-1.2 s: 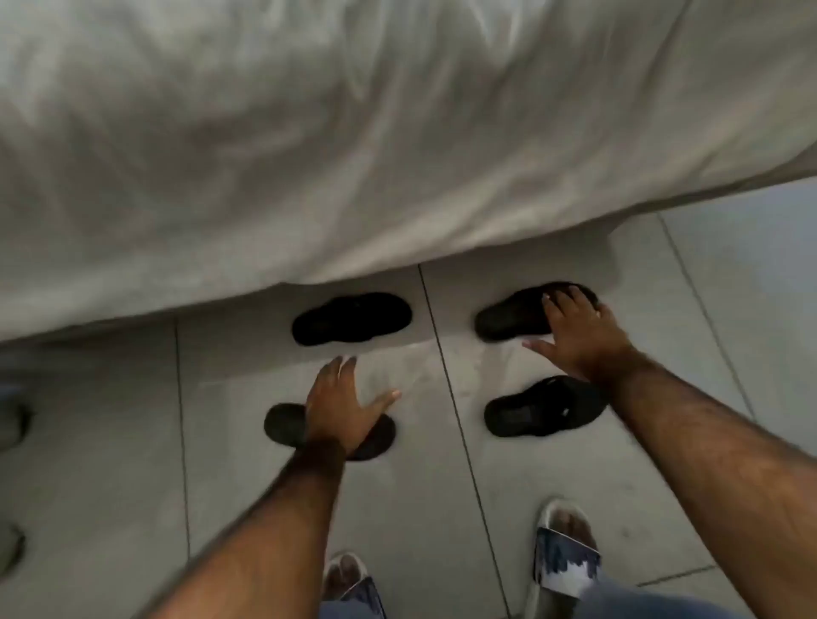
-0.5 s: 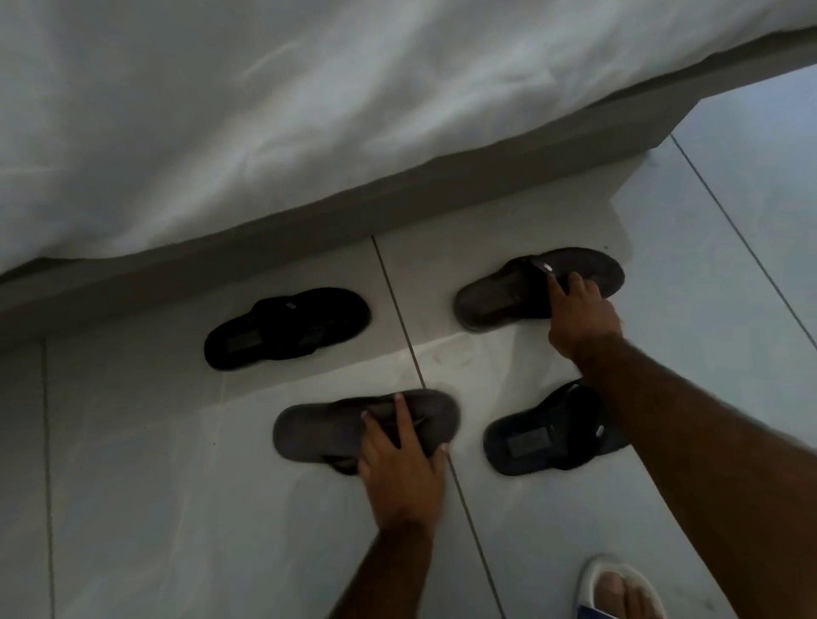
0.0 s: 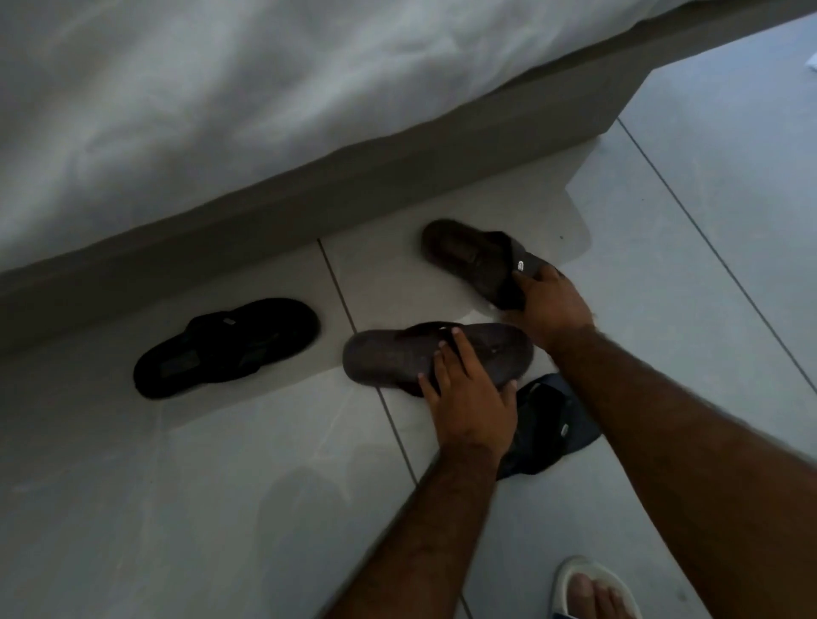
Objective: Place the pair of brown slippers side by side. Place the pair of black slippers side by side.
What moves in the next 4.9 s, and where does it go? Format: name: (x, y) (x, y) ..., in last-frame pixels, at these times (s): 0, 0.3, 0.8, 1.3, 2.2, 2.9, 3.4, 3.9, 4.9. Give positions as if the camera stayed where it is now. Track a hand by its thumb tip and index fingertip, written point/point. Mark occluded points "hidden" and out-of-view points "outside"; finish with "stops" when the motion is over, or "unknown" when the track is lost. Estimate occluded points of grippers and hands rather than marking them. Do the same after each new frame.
brown flip-flop slipper: (438, 356) (451, 307) (466, 270) (472, 278) (485, 315) stops
brown flip-flop slipper: (492, 265) (498, 254) (510, 236) (515, 243) (536, 280) (536, 292) stops
black flip-flop slipper: (227, 346) (227, 346) (227, 346) (227, 346) (227, 346) (227, 346) (217, 360) (246, 341) (279, 314)
black flip-flop slipper: (536, 430) (536, 430) (536, 430) (536, 430) (536, 430) (533, 436) (420, 502) (326, 436) (259, 382)
left hand: (513, 378)/(451, 329) (488, 320)/(462, 291) (499, 301)/(478, 275) (498, 314)/(484, 285) (515, 356)/(500, 318) (343, 332)/(302, 309) (275, 355)/(260, 350) (276, 342)/(252, 334) (310, 392)/(251, 361)
right hand: (506, 316)/(513, 276) (505, 307)/(514, 274) (510, 280)/(521, 260) (513, 282)/(531, 258) (531, 322)/(545, 302) (557, 429)/(578, 393) (447, 469)/(465, 460) (335, 404)/(369, 413) (305, 341)/(297, 312)

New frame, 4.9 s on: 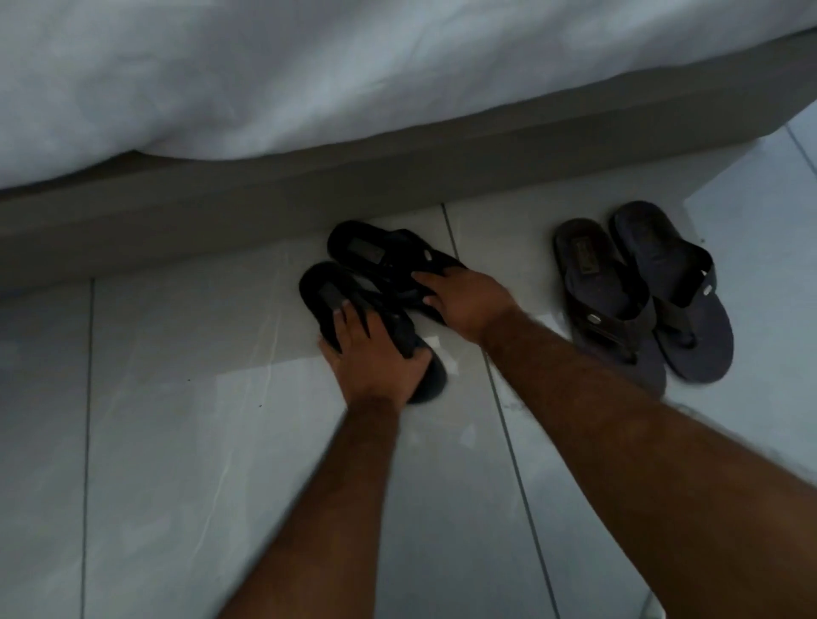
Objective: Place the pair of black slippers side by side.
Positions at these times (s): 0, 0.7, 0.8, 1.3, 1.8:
black flip-flop slipper: (402, 269) (445, 287) (446, 288) (451, 335) (453, 339)
black flip-flop slipper: (371, 332) (371, 302) (372, 304) (380, 359) (382, 360)
left hand: (423, 350)/(368, 310) (402, 334)/(384, 276) (404, 334)/(384, 277) (417, 399)/(398, 333) (445, 381)/(408, 316)
right hand: (428, 299)/(420, 271) (425, 301)/(428, 300) (427, 299)/(429, 301) (442, 360)/(443, 358) (454, 353)/(468, 298)

